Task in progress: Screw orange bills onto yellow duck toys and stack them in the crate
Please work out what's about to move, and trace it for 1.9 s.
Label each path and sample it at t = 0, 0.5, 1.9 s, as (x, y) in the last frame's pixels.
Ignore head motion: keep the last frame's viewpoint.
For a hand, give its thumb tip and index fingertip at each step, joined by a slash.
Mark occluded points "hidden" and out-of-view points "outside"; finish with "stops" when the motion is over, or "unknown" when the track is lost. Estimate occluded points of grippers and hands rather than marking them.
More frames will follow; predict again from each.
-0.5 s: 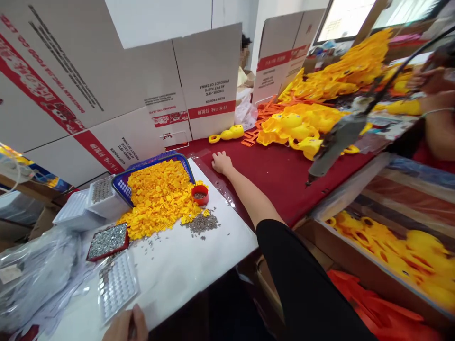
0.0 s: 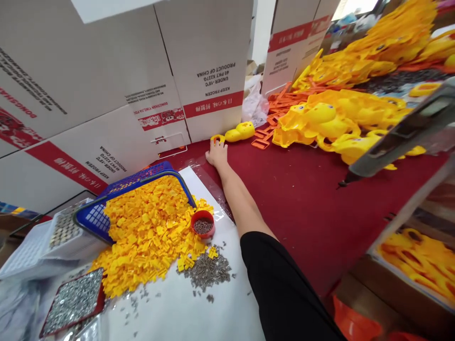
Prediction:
yellow duck toy with loop handle: (235, 134) (226, 142) outside
right hand: (208, 150)/(212, 139) (202, 139)/(208, 137) outside

